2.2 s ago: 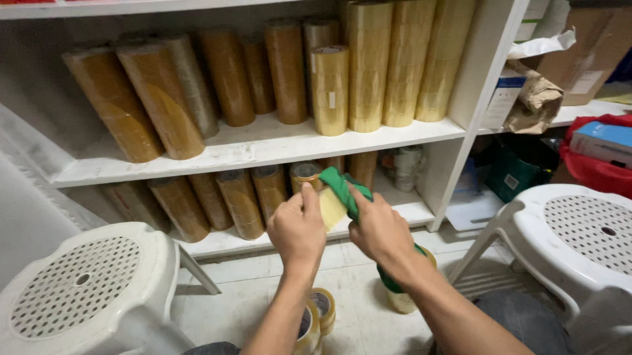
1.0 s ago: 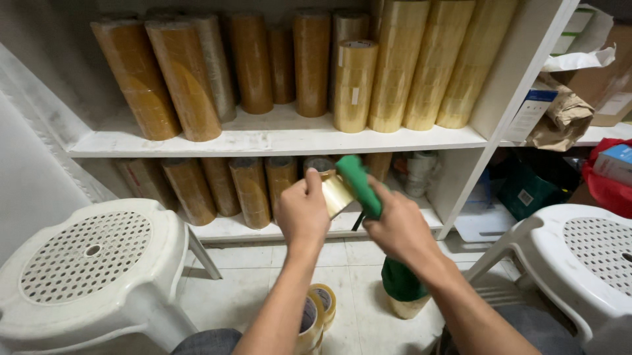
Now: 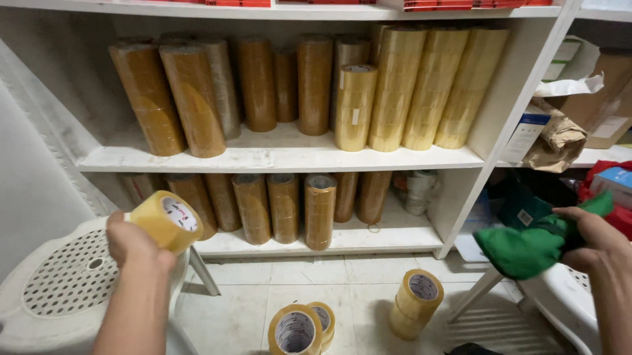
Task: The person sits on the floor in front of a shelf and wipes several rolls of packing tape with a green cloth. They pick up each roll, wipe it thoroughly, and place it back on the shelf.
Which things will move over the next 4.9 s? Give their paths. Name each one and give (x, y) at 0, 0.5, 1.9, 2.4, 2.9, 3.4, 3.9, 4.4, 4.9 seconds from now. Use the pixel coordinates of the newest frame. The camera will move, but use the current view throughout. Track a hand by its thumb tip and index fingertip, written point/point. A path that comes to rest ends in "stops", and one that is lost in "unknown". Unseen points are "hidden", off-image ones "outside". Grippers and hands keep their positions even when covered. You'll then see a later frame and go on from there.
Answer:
clear yellowish tape roll: (167, 222) (88, 254) hidden (354, 225) (361, 220) (357, 222) (347, 232) (358, 213) (359, 215)
green cloth: (535, 242) (545, 241) (353, 219) (369, 205) (379, 206) (376, 209) (354, 217) (389, 287) (387, 214)
left hand: (121, 213)/(139, 214) (28, 243)/(62, 244) (354, 233)/(353, 225) (363, 240)/(349, 220) (371, 241)/(360, 207) (367, 239)/(357, 213) (352, 241)/(341, 220) (365, 237)/(355, 208) (360, 245)/(352, 208)
right hand: (550, 211)/(549, 211) (571, 211)/(578, 211) (378, 254)/(350, 202) (380, 240)/(373, 194) (384, 237)/(376, 185) (384, 242)/(376, 194) (363, 254)/(354, 212) (355, 250)/(357, 233) (376, 228)/(383, 199)

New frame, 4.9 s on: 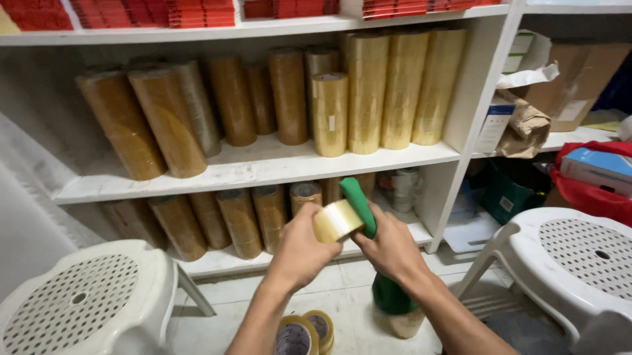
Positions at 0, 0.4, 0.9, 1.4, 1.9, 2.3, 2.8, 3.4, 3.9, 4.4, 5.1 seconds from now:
clear yellowish tape roll: (337, 222) (329, 222) (333, 220) (336, 220) (321, 224) (329, 212) (332, 222) (309, 220) (318, 228) (315, 238) (304, 210)
green cloth: (365, 218) (349, 207) (354, 209) (358, 209) (337, 213) (370, 266) (360, 212) (336, 219) (344, 218) (329, 223) (358, 267)
left hand: (339, 251)/(330, 215) (333, 243)/(319, 216) (332, 242)/(321, 218) (335, 239)/(324, 214) (326, 237)/(317, 211) (339, 240)/(322, 211) (318, 196)/(328, 222) (284, 200)/(303, 221) (305, 207)/(322, 226) (293, 206)/(313, 237) (254, 205)/(283, 208)
right hand: (355, 232)/(360, 204) (361, 236)/(349, 194) (362, 238)/(352, 201) (367, 241)/(361, 208) (349, 241)/(336, 202) (334, 236)/(341, 221) (341, 214)/(357, 194) (330, 238)/(331, 224) (337, 227)/(340, 218) (331, 241)/(324, 211) (358, 198)/(338, 217)

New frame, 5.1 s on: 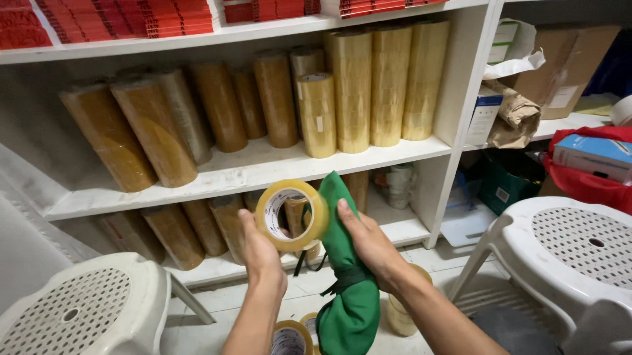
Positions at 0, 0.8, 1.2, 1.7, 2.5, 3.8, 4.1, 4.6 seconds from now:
clear yellowish tape roll: (291, 215) (318, 223) (312, 224) (300, 225) (319, 224) (286, 218) (302, 220) (311, 199)
green cloth: (346, 271) (360, 269) (344, 256) (340, 270) (358, 278) (318, 228) (326, 240) (345, 261)
left hand: (239, 214)/(270, 215) (316, 210)/(302, 196) (316, 201)/(310, 204) (299, 205)/(295, 207) (326, 205)/(322, 203) (295, 195)/(290, 206) (324, 212)/(307, 217) (316, 217)/(279, 176)
right hand: (341, 201)/(324, 221) (343, 201)/(344, 223) (332, 211)/(333, 227) (323, 221)/(318, 215) (350, 191)/(347, 213) (334, 264)/(318, 200) (335, 269)/(320, 216) (337, 260)/(324, 226)

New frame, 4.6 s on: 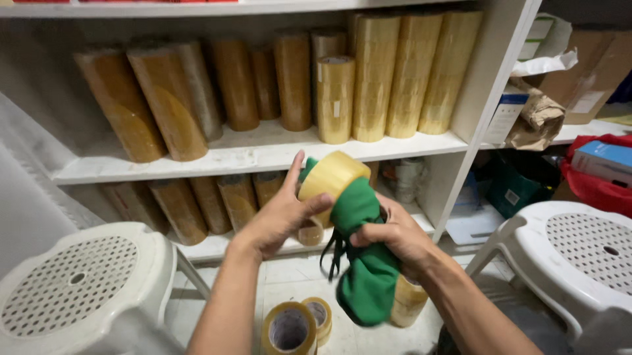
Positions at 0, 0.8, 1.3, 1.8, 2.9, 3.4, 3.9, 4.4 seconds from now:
clear yellowish tape roll: (333, 180) (349, 188) (352, 189) (339, 186) (346, 197) (347, 202) (343, 191) (350, 185)
green cloth: (362, 247) (363, 230) (358, 226) (349, 222) stops
left hand: (339, 199)/(300, 156) (336, 180)/(316, 188) (338, 167)/(318, 184) (325, 175)/(303, 181) (314, 177)/(296, 195) (341, 197)/(310, 189) (334, 189)/(314, 194) (361, 185)/(316, 175)
right hand: (355, 244)/(342, 209) (348, 225)/(396, 173) (339, 230)/(380, 171) (331, 226)/(370, 167) (339, 235)/(372, 170) (344, 241)/(360, 181) (339, 233)/(368, 176) (341, 207)/(379, 178)

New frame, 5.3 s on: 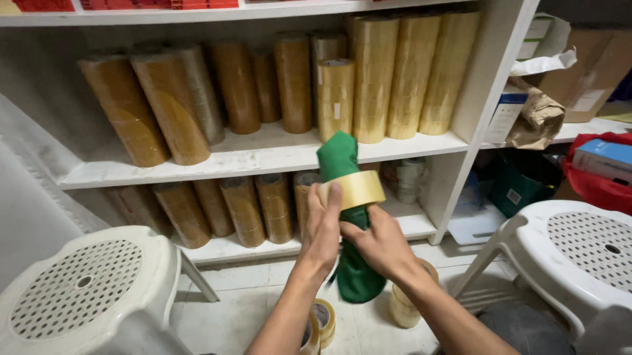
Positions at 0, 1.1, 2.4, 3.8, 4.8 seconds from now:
clear yellowish tape roll: (353, 190) (338, 202) (339, 196) (341, 203) (350, 200)
green cloth: (353, 221) (339, 228) (345, 228) (340, 232) (348, 227)
left hand: (338, 179)/(316, 179) (303, 171)/(312, 189) (338, 179)/(305, 178) (314, 177)/(329, 191) (326, 178)/(307, 186)
right hand: (340, 226)/(349, 225) (323, 235)/(339, 231) (315, 235)/(322, 232) (328, 241)/(337, 239) (337, 238)/(348, 236)

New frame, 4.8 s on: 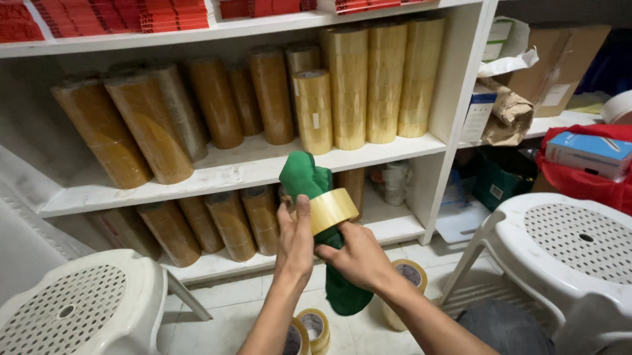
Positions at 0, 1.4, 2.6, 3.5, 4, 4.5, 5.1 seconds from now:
clear yellowish tape roll: (329, 210) (315, 220) (318, 215) stops
green cloth: (329, 237) (318, 250) (318, 255) (326, 242) (321, 239) stops
left hand: (302, 191)/(287, 198) (272, 196)/(283, 223) (309, 196)/(291, 202) (303, 202)/(295, 199) (280, 190)/(283, 199) (295, 190)/(284, 202) (299, 184)/(298, 203)
right hand: (319, 248)/(330, 245) (301, 260)/(316, 256) (304, 248)/(300, 248) (308, 247)/(326, 248) (306, 246)/(322, 247) (302, 248)/(322, 250) (302, 246)/(316, 248)

